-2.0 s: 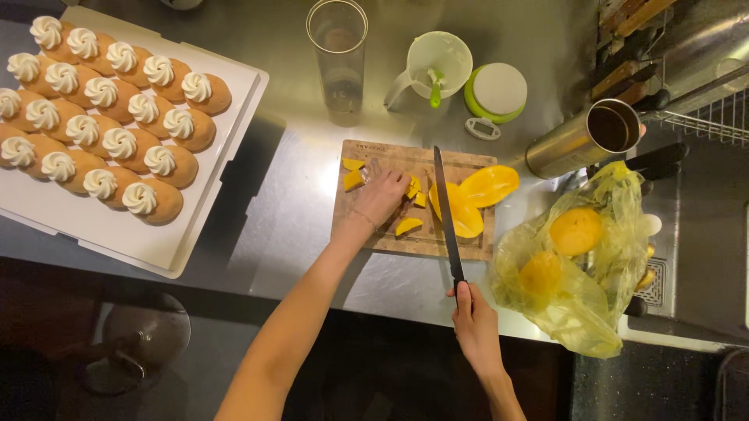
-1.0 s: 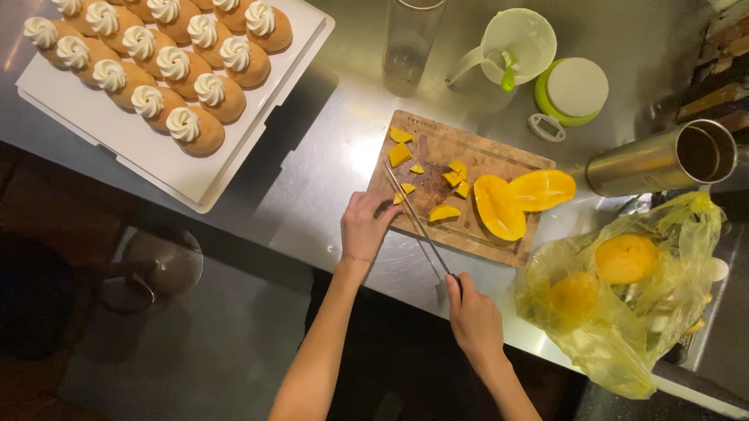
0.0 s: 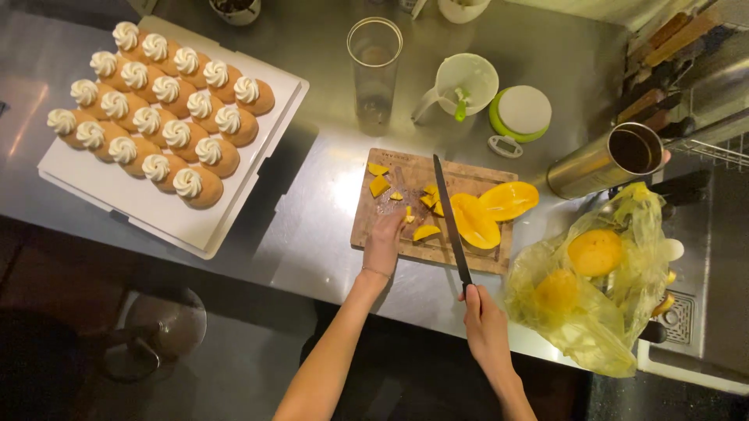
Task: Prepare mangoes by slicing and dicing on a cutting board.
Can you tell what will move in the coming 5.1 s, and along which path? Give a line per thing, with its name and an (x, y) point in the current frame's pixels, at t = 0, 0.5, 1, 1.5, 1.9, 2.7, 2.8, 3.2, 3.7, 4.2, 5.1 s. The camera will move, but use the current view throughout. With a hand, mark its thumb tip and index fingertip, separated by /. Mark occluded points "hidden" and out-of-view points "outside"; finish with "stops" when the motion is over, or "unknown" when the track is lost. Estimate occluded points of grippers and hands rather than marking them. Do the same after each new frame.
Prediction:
long serrated knife: (453, 232) (568, 269) (587, 283) (608, 252) (486, 236) (500, 206) (501, 206) (497, 212) (509, 200) (510, 194) (515, 217)
mango half: (474, 221) (474, 221) (474, 221) (509, 235) (483, 205) (499, 201) (502, 203) (514, 209) (510, 215) (519, 228) (518, 293)
mango wedge: (426, 232) (469, 262) hidden hidden hidden hidden hidden hidden hidden hidden hidden
strip of mango peel: hidden hidden hidden hidden hidden hidden hidden (541, 229) (543, 235) (547, 248) (563, 311)
left hand: (399, 226)/(401, 211) (480, 273)/(479, 250) (464, 224)/(463, 207) (530, 254)/(527, 218) (501, 162)/(523, 180) (511, 163)/(519, 179) (524, 164)/(518, 170) (548, 169)/(542, 174) (507, 172)/(540, 181) (525, 178)/(564, 195) (553, 242)/(589, 254)
right hand: (469, 290)/(462, 301) (552, 319)/(569, 318) (571, 328)/(577, 330) (586, 300)/(581, 285) (560, 276)/(569, 240) (563, 261)/(572, 230) (567, 263)/(575, 230) (574, 271)/(575, 232) (579, 264)/(585, 225) (584, 259)/(589, 222) (599, 299)/(593, 260)

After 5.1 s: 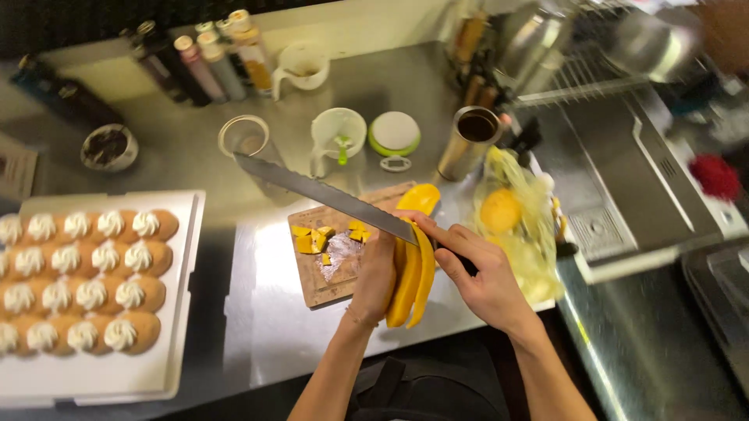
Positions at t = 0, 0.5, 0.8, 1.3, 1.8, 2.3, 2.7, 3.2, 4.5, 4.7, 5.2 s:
long serrated knife: (351, 207) (529, 342) outside outside outside outside outside outside outside outside outside
mango half: (406, 275) outside outside outside outside outside outside outside outside outside outside
strip of mango peel: (425, 276) outside outside outside hidden hidden hidden hidden hidden hidden hidden
left hand: (384, 218)/(422, 220) (539, 365)/(579, 410) outside outside outside outside outside outside outside outside outside
right hand: (437, 255)/(424, 224) outside/(579, 420) outside outside outside outside outside outside outside outside outside

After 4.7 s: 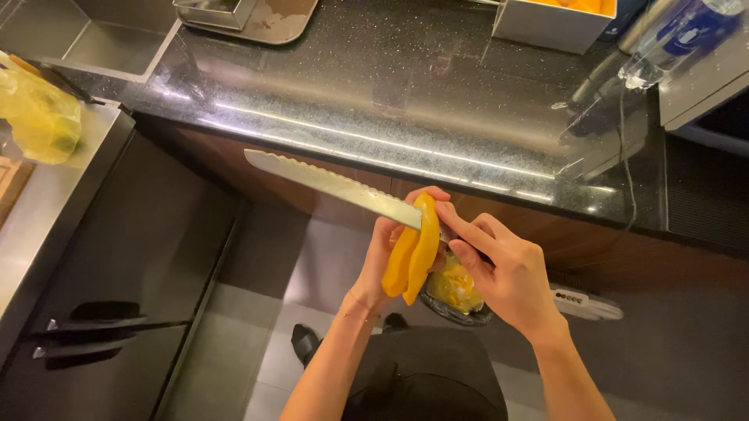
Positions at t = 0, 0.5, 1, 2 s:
long serrated knife: (365, 198) (402, 170) (453, 162) (479, 193)
mango half: (403, 250) (424, 240) (445, 234) (503, 263)
strip of mango peel: (424, 251) (449, 239) (477, 231) (507, 282)
left hand: (405, 208)/(440, 196) (437, 202)/(478, 188) (477, 213)/(491, 211) (510, 269)/(534, 239)
right hand: (451, 244)/(442, 203) (479, 229)/(471, 192) (515, 232)/(513, 210) (529, 269)/(538, 260)

